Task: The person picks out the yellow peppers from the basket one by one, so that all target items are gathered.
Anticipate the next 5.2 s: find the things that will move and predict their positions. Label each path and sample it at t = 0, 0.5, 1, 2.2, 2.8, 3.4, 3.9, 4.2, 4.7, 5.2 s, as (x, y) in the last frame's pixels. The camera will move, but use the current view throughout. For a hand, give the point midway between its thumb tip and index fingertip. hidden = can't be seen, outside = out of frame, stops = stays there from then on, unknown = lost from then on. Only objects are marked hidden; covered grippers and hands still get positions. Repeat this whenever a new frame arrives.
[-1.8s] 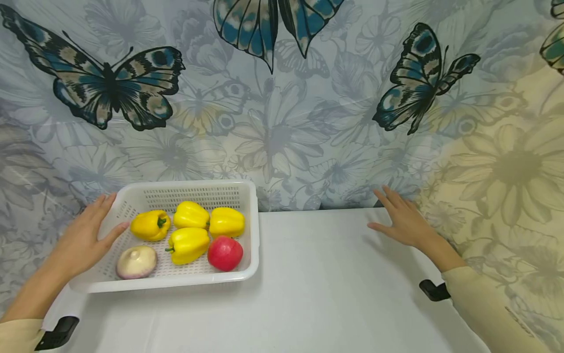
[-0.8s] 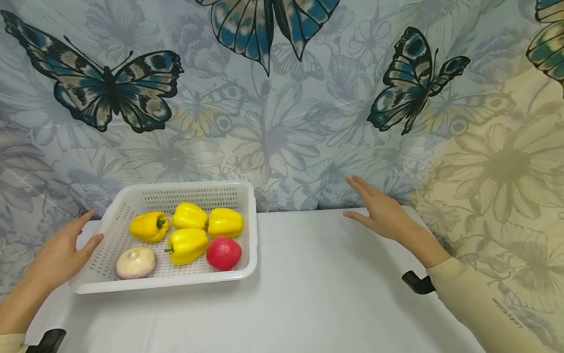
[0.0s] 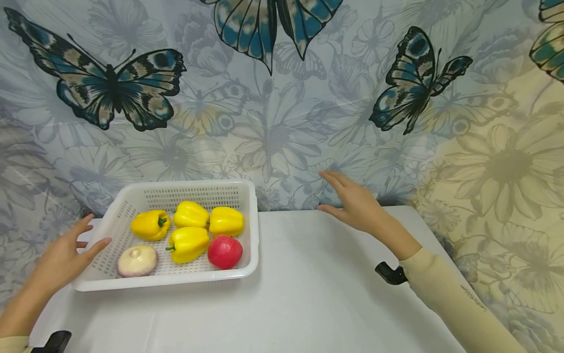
yellow bell pepper: (227, 222) (227, 222) (227, 222) (227, 222) (227, 222) (227, 222) (225, 223) (225, 223) (224, 223) (223, 211)
right hand: (327, 190) (310, 191) (294, 192) (250, 199) (231, 207) (218, 219) (214, 226) (215, 229) (216, 225) (218, 212)

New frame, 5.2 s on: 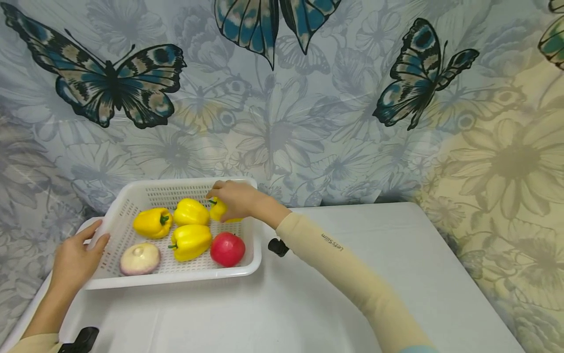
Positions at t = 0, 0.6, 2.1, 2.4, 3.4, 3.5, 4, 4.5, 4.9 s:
yellow bell pepper: (225, 209) (236, 194) (275, 200) (280, 208) (284, 211) stops
right hand: (220, 210) (234, 192) (279, 196) (282, 203) (288, 207) (289, 208) (290, 208) (289, 208) (284, 196)

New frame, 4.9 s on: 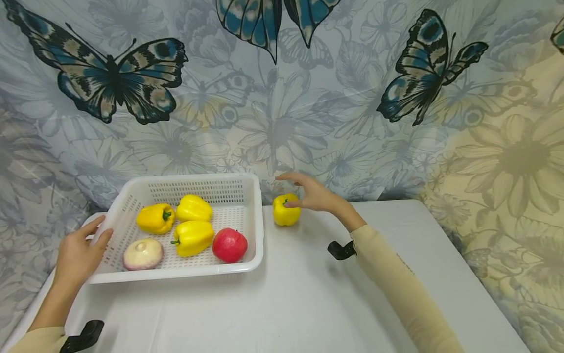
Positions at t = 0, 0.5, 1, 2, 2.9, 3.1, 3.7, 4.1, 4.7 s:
yellow bell pepper: (194, 238) (194, 238) (194, 238) (194, 238) (191, 239) (191, 240) (190, 240) (191, 228) (194, 211)
right hand: (287, 193) (265, 181) (235, 198) (190, 235) (190, 246) (190, 245) (186, 243) (190, 228) (197, 210)

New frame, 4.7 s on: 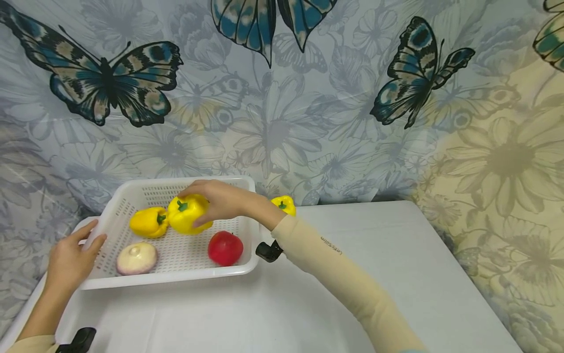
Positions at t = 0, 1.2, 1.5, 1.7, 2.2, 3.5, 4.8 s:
yellow bell pepper: (189, 214) (234, 196) (250, 194) (260, 192) (283, 187) (312, 199) (315, 208)
right hand: (192, 213) (240, 194) (257, 191) (267, 189) (290, 183) (321, 196) (325, 204)

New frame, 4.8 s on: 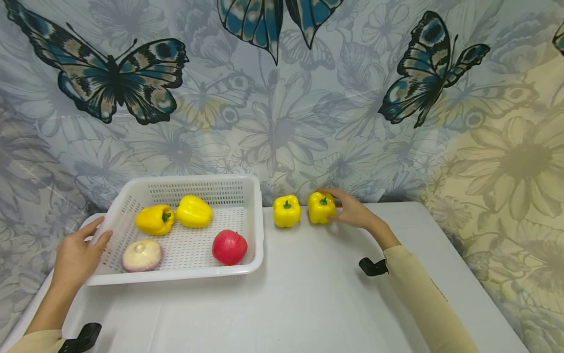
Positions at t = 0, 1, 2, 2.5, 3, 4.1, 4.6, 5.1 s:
right hand: (331, 204) (330, 198) (299, 182) (273, 172) (253, 175) (197, 195) (189, 215) (186, 221)

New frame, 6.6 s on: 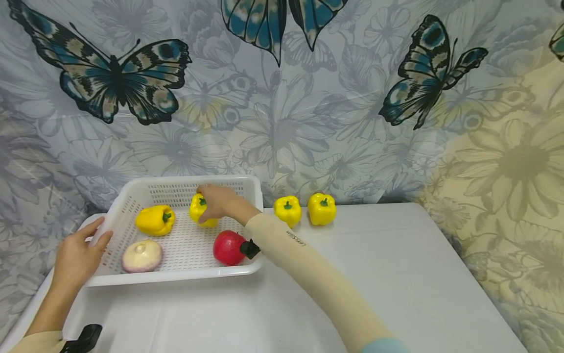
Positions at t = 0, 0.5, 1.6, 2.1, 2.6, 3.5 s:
yellow bell pepper: (205, 210) (208, 203) (238, 189) (250, 181) (268, 175) (320, 184)
right hand: (204, 207) (208, 201) (240, 186) (254, 179) (273, 171) (328, 180)

